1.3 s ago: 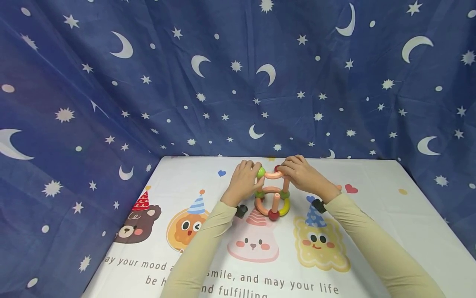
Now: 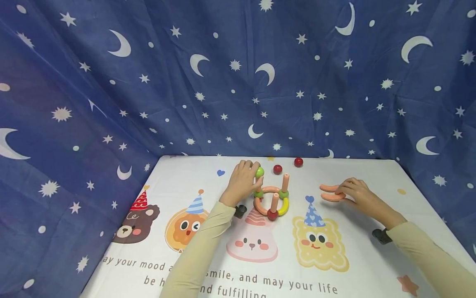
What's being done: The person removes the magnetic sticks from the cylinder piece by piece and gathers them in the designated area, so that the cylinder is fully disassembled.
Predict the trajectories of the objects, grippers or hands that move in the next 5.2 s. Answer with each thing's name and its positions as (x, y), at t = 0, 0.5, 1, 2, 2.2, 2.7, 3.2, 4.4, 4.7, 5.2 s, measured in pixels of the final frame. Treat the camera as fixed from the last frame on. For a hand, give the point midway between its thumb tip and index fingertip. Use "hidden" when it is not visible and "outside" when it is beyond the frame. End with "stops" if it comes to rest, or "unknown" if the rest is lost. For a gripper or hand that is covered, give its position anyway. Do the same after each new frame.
curved peach magnetic stick: (331, 189) (334, 208) (335, 208) hidden hidden hidden hidden hidden hidden hidden
green magnetic ball: (260, 171) (260, 171) (260, 171) (260, 171) (261, 173) (261, 174) (263, 175) (292, 158) (297, 164) (294, 179)
right hand: (338, 199) (339, 208) (342, 207) (270, 173) (263, 173) (261, 175) (262, 176) (292, 161) (297, 166) (293, 180)

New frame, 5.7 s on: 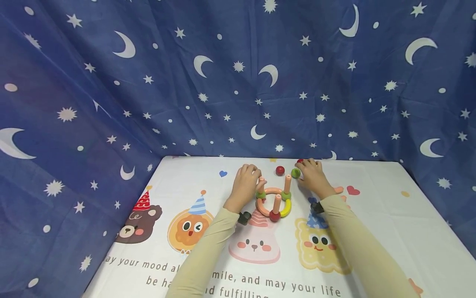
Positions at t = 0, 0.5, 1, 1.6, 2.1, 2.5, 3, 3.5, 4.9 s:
straight peach magnetic stick: (261, 184) (261, 184) (261, 184) (261, 184) (261, 184) (260, 184) (252, 184) (244, 193) (251, 194)
left hand: (262, 179) (262, 179) (262, 179) (262, 179) (263, 179) (260, 178) (249, 181) (235, 194) (253, 193)
right hand: (297, 173) (296, 169) (285, 184) (291, 186) (286, 179) (283, 193) (284, 210) stops

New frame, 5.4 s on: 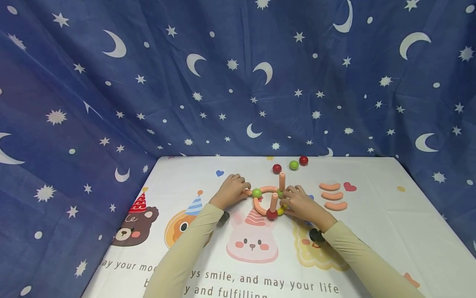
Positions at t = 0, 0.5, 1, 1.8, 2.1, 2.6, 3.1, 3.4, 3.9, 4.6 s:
straight peach magnetic stick: (246, 193) (247, 194) (245, 195) (235, 195) (226, 188) (213, 180) stops
straight peach magnetic stick: (274, 202) (274, 202) (274, 202) (274, 202) (274, 202) (274, 202) (274, 202) (274, 202) (274, 201) (262, 204)
left hand: (249, 193) (252, 193) (249, 195) (223, 195) (215, 187) (205, 182) (204, 181) (222, 174) (272, 192) (259, 195)

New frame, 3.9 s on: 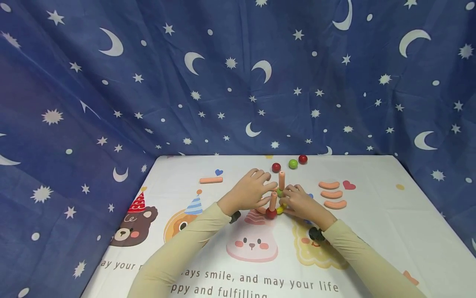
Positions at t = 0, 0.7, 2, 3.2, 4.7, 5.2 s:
straight peach magnetic stick: (273, 200) (262, 203) (264, 209) (261, 212) (239, 200) (214, 189)
left hand: (271, 191) (258, 194) (263, 208) (259, 212) (235, 200) (211, 189)

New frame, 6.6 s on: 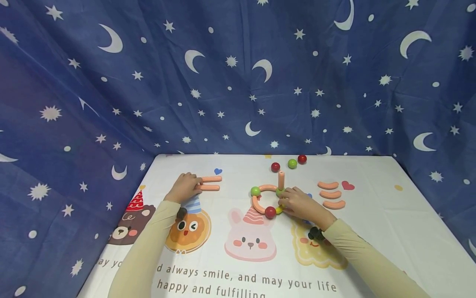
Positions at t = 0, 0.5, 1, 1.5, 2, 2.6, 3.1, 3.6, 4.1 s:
straight peach magnetic stick: (281, 180) (281, 180) (281, 180) (275, 180) (269, 183) stops
left hand: (203, 187) (238, 174) (280, 173) (273, 174) (263, 179) (261, 182) stops
right hand: (280, 208) (281, 208) (281, 208) (281, 208) (281, 208) (281, 204) (280, 191) stops

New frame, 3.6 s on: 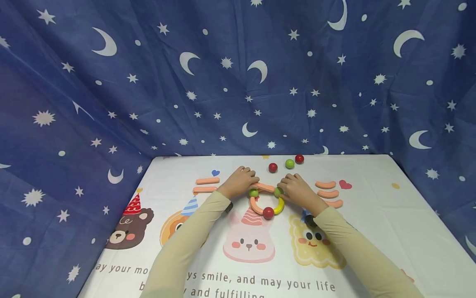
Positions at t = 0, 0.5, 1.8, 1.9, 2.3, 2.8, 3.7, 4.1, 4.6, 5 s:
straight peach magnetic stick: (264, 187) (264, 187) (232, 176) (225, 175) (211, 188) (205, 196) (204, 200) stops
left hand: (257, 185) (257, 186) (223, 180) (217, 179) (206, 186) (198, 196) (202, 198) (226, 195) (264, 208) (269, 213)

